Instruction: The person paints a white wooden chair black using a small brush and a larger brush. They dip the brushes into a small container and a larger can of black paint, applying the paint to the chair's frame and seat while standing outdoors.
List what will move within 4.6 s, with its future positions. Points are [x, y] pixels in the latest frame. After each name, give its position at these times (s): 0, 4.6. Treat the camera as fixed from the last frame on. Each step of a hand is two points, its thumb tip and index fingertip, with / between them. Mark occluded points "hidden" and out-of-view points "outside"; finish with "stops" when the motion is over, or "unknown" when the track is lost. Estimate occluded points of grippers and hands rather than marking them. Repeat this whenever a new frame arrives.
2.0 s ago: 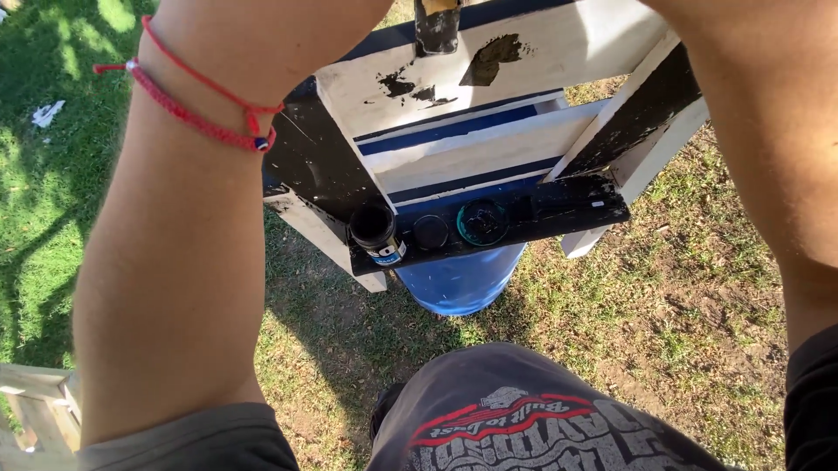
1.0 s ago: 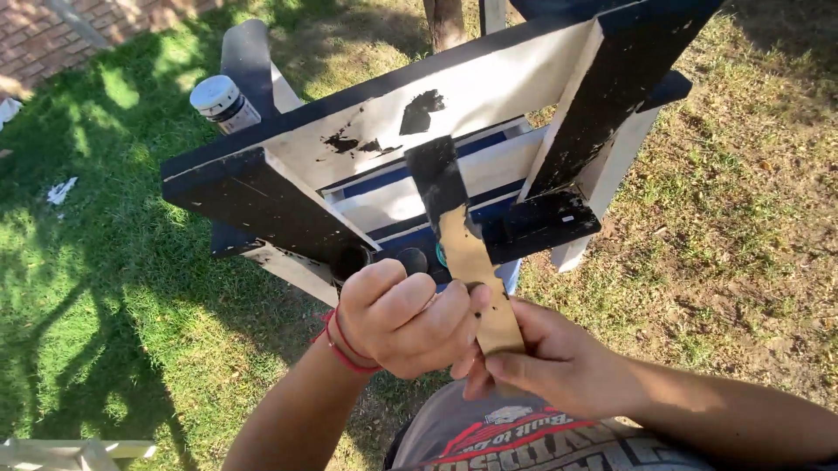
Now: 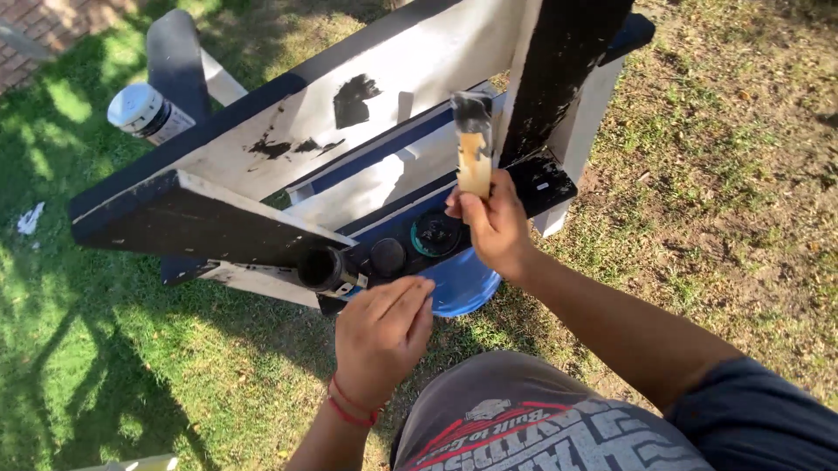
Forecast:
flat wooden stick with black paint: [474, 154] [590, 7]
left hand: [431, 296]/[431, 282] [352, 375]/[355, 359]
right hand: [466, 194]/[467, 184] outside

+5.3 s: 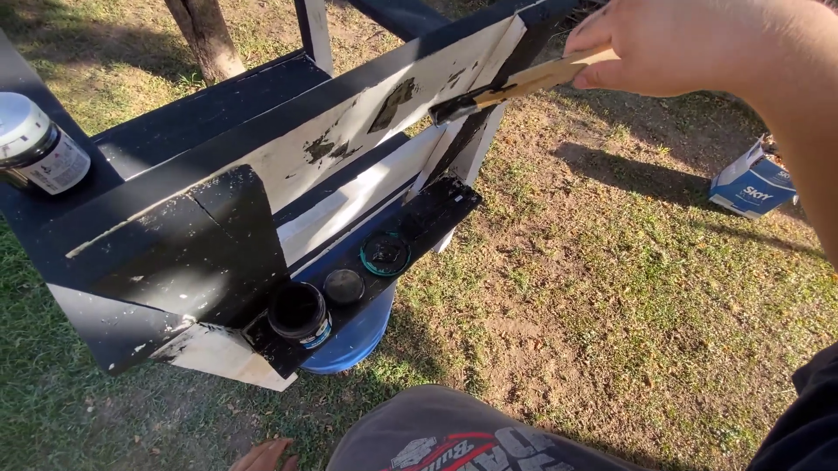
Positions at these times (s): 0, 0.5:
flat wooden stick with black paint: [530, 81] [323, 384]
left hand: [301, 456]/[295, 433] [317, 443]/[299, 412]
right hand: [574, 85]/[574, 51] [361, 394]/[335, 393]

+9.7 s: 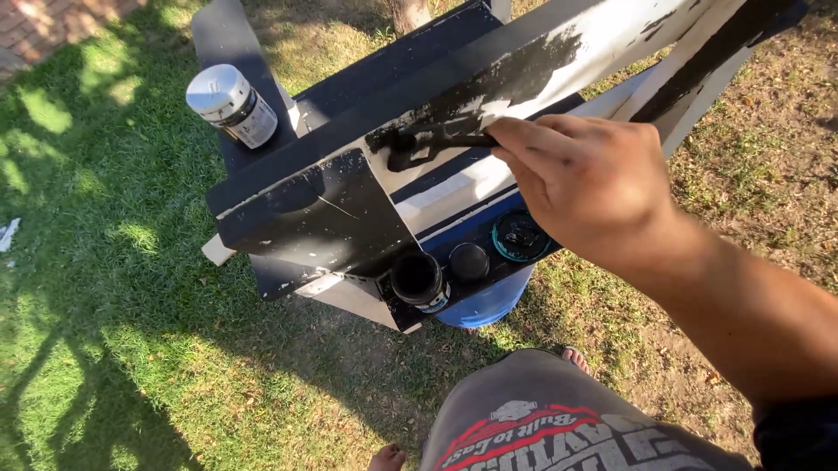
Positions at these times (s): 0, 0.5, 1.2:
small black paint roller: [469, 141] [475, 162] [440, 148]
right hand: [506, 141]/[492, 127] [515, 167]/[503, 153] [484, 139]/[477, 140]

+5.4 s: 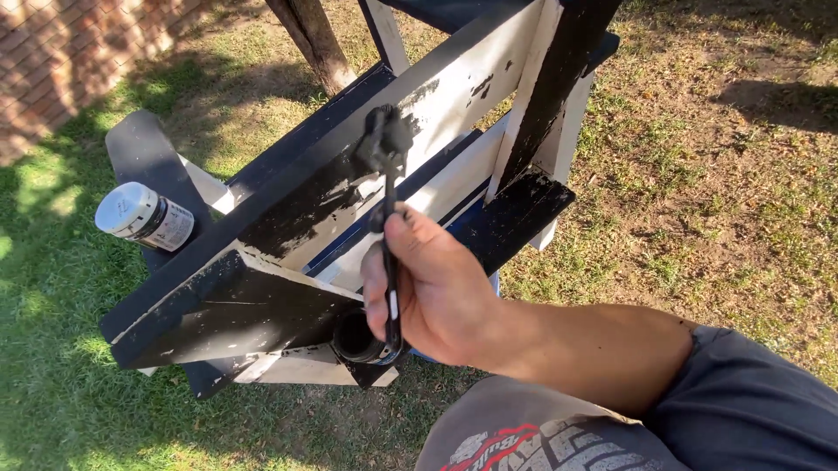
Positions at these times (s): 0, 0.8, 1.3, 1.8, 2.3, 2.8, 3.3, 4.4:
small black paint roller: [390, 216] [462, 137] [489, 206] [471, 153] [444, 174] [419, 188] [504, 247] [489, 239]
right hand: [391, 223]/[387, 238] [464, 144]/[446, 158] [501, 218]/[487, 211] [484, 152]/[494, 153] [450, 172]/[472, 187] [427, 181]/[445, 189] [520, 245]/[508, 232] [504, 237]/[494, 228]

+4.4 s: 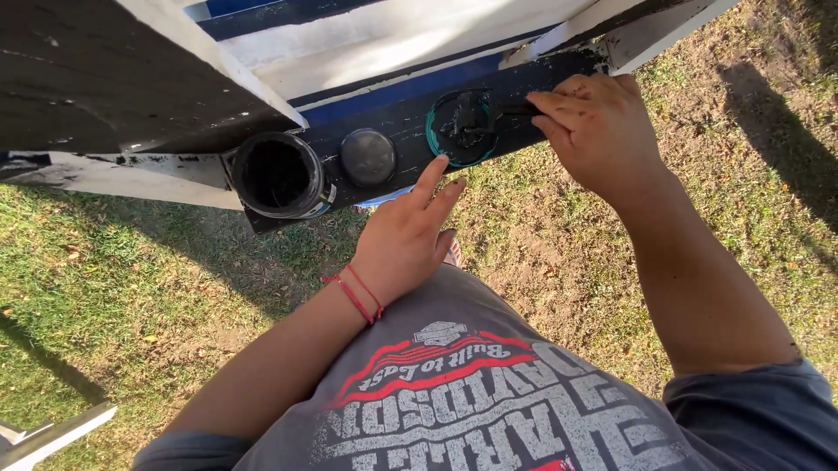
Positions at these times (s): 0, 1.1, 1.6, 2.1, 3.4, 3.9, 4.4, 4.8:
small black paint roller: [516, 110] [517, 119] [526, 113] [496, 114] [647, 26] outside outside outside
right hand: [537, 118]/[531, 98] [533, 121]/[528, 104] [539, 114]/[533, 100] [510, 114]/[504, 102] [670, 77]/[676, 48] [682, 26]/outside outside [585, 4]/outside

